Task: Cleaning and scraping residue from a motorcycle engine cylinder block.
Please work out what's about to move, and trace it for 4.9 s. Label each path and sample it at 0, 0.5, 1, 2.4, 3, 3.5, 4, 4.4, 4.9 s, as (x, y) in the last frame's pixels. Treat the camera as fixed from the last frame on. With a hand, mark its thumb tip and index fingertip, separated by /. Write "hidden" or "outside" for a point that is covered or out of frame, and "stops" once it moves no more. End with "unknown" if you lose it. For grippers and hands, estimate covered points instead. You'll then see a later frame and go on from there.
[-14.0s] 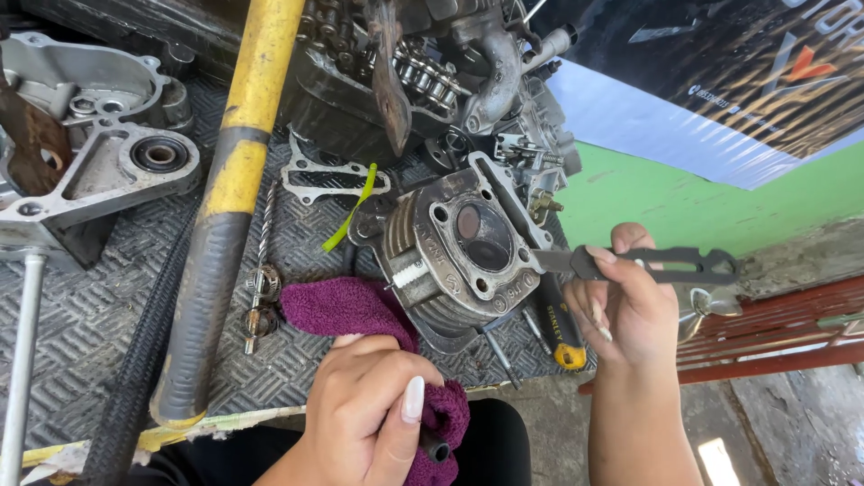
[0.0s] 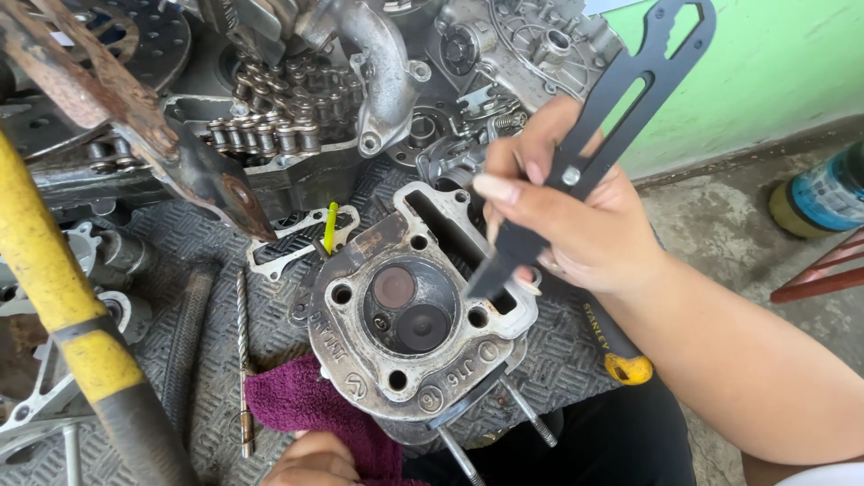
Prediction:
dark metal utility knife: (591, 149) (600, 167) (582, 195) (640, 323) (626, 320) (606, 329) (598, 352) (610, 341) (625, 340)
purple rag with black tube: (331, 416) (326, 418) (316, 425) outside outside outside outside outside outside
right hand: (492, 192)/(535, 180) (499, 201)/(538, 196) (486, 232)/(531, 223) (527, 297)/(585, 306) (514, 288)/(574, 302) (499, 294)/(560, 314) (483, 312)/(546, 331) (496, 306)/(560, 322) (515, 294)/(571, 319)

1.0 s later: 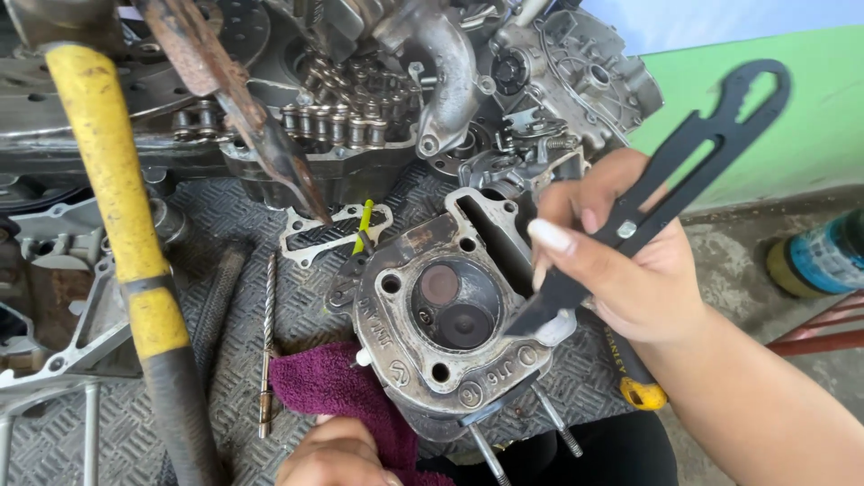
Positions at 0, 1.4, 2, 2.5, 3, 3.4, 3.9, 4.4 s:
dark metal utility knife: (647, 203) (700, 319) (686, 315) (666, 322) (660, 340) (674, 331) (687, 332) (683, 327)
purple rag with black tube: (351, 398) outside (325, 462) (320, 460) (304, 477) (295, 481) (289, 485) outside
left hand: (365, 448)/outside outside outside outside outside outside outside outside
right hand: (547, 229)/(594, 224) (593, 287)/(647, 300) (577, 279)/(635, 297) (561, 284)/(621, 306) (546, 298)/(609, 319) (561, 293)/(623, 312) (578, 284)/(634, 310) (575, 288)/(631, 303)

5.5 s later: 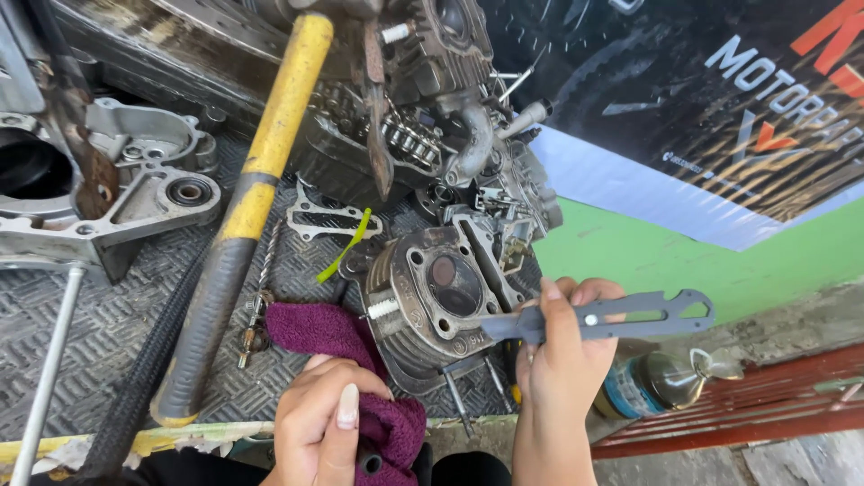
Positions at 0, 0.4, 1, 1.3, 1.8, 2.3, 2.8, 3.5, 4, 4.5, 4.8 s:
dark metal utility knife: (597, 320) (593, 319) (582, 321) (589, 328) (586, 331) (581, 318) (578, 317) (564, 322) (573, 314) (573, 318) (560, 322)
right hand: (549, 288)/(575, 305) (547, 288)/(572, 303) (533, 287)/(561, 303) (540, 292)/(569, 309) (537, 294)/(564, 310) (532, 289)/(560, 303) (536, 288)/(566, 300) (520, 291)/(550, 304) (523, 288)/(555, 302) (520, 291)/(552, 303) (513, 294)/(546, 307)

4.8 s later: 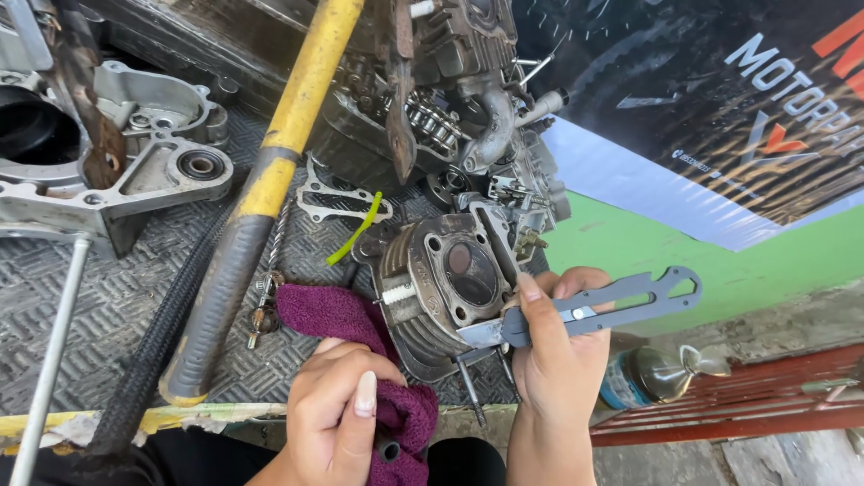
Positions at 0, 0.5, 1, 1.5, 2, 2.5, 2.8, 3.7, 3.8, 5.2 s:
dark metal utility knife: (581, 313) (595, 307) (588, 288) (602, 295) (604, 298) (602, 301) (598, 302) (591, 297) (591, 304) (590, 304)
right hand: (533, 284)/(566, 298) (545, 282)/(578, 288) (555, 265)/(583, 279) (547, 266)/(577, 277) (548, 270)/(578, 280) (548, 273)/(577, 283) (543, 272)/(572, 284) (542, 273)/(570, 286) stops

